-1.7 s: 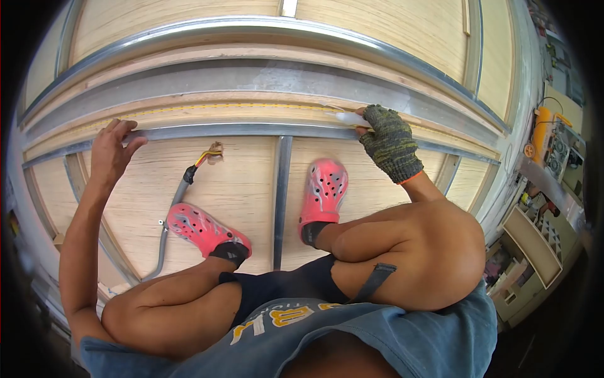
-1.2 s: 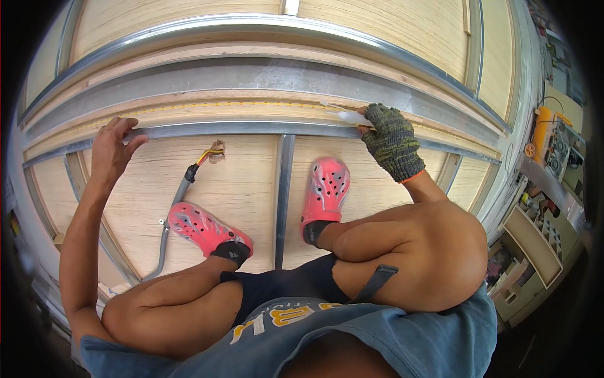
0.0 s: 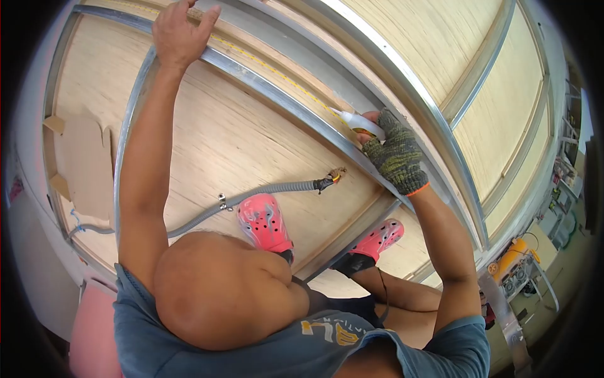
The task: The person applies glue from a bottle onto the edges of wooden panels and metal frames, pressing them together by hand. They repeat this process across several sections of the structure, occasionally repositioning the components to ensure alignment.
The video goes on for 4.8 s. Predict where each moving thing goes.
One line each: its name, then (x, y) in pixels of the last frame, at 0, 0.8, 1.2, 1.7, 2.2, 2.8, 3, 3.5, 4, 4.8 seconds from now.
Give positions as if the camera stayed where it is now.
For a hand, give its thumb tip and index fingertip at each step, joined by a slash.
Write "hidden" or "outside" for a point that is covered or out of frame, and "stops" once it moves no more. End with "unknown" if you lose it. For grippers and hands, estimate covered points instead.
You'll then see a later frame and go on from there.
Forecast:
small white glue bottle: (362, 126) (352, 123) (352, 123) (341, 100) (244, 36) (244, 39) (245, 38) (241, 36) outside (155, 1)
left hand: (217, 8)/outside outside (216, 12)/outside (148, 42)/(138, 47) (142, 41)/(136, 50) (144, 40)/(138, 50) (144, 40)/(139, 50) (144, 40)/(140, 51) stops
right hand: (362, 135)/(364, 118) (354, 131)/(351, 116) (352, 132)/(352, 117) (332, 110)/(339, 94) (245, 44)/(249, 30) (246, 46)/(251, 33) (247, 46)/(251, 34) (240, 42)/(245, 31) outside (155, 4)/outside

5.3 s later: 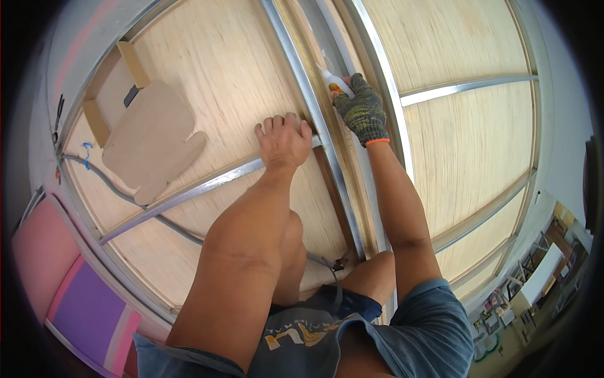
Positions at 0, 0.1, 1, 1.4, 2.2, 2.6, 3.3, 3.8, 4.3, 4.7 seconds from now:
small white glue bottle: (338, 86) (337, 76) (311, 25) (310, 25) (310, 25) (306, 7) outside stops
right hand: (336, 92)/(343, 85) (334, 81)/(342, 75) (310, 34)/(316, 22) (307, 31)/(315, 22) (308, 34)/(316, 22) (304, 12)/(313, 7) outside outside outside outside

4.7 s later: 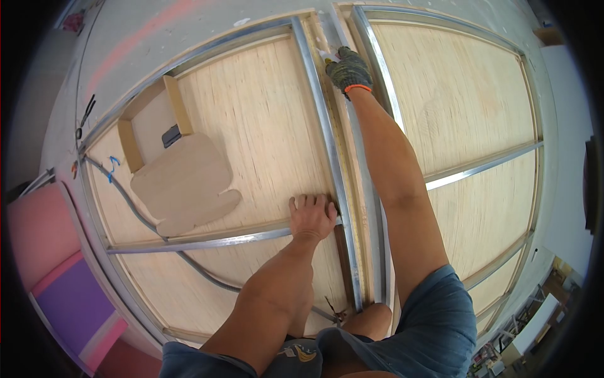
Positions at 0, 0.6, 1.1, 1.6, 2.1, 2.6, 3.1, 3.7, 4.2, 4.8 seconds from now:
small white glue bottle: (330, 59) (368, 159) (506, 276) (334, 47) (319, 33) (313, 32) (309, 30) (306, 28) (310, 32) (312, 30)
left hand: (330, 206)/(321, 202) (327, 208)/(319, 201) (149, 313)/(145, 301) (114, 176)/(116, 172) (293, 18)/(302, 18) (283, 23)/(291, 23) stops
right hand: (325, 60)/(337, 54) (369, 157)/(374, 153) (506, 276)/(509, 255) (329, 51)/(339, 50) (315, 36)/(324, 34) (310, 35)/(318, 31) (306, 34)/(314, 30) (302, 31)/(307, 27) (307, 35)/(315, 31) (307, 36)/(320, 32)

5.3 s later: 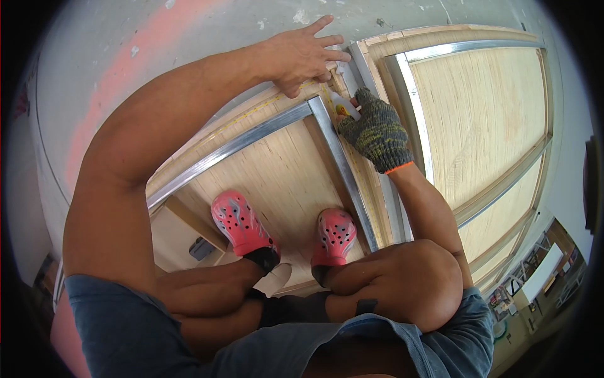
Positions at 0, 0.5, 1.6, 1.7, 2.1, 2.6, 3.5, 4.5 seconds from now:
small white glue bottle: (344, 108) (358, 117) (575, 158) (582, 154) hidden hidden hidden hidden
right hand: (341, 120)/(354, 110) (355, 131)/(368, 116) unknown

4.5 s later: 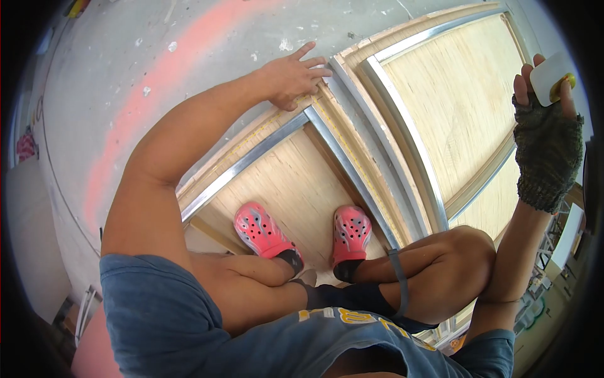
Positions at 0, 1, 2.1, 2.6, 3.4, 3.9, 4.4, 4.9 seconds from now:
small white glue bottle: (552, 79) (552, 81) (548, 75) (549, 77) (549, 77) (434, 76) (337, 103) (329, 106)
left hand: (293, 101)/(304, 97) (292, 102)/(302, 98) (292, 102)/(302, 98) (291, 104)/(304, 97) (288, 106)/(306, 96) (256, 139)/(273, 119) (213, 165)/(196, 153) (216, 164)/(201, 151)
right hand: (562, 82)/(542, 64) (564, 86)/(542, 65) (557, 78)/(536, 61) (560, 83)/(539, 62) (558, 82)/(539, 63) (432, 88)/(429, 66) (339, 115)/(339, 100) (331, 114)/(331, 101)

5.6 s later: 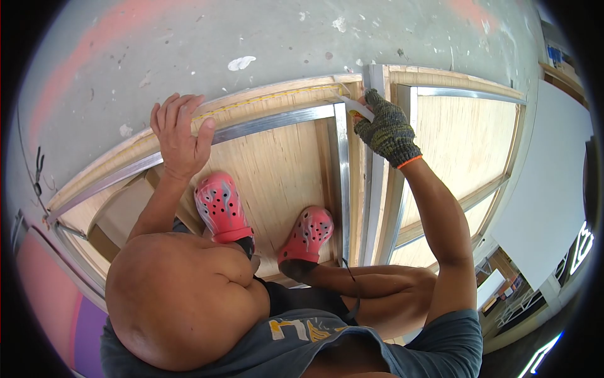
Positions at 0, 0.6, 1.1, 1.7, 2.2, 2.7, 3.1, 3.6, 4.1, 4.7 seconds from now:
small white glue bottle: (359, 111) (358, 110) (358, 110) (347, 112) (286, 114) (271, 106) (269, 106) (265, 106) (211, 112) (176, 130)
right hand: (358, 119)/(362, 106) (358, 119)/(362, 106) (358, 120)/(361, 105) (346, 125)/(350, 106) (292, 126)/(287, 105) (278, 117)/(269, 96) (275, 116)/(269, 97) (272, 116)/(266, 97) (217, 121)/(210, 104) (184, 137)/(170, 129)

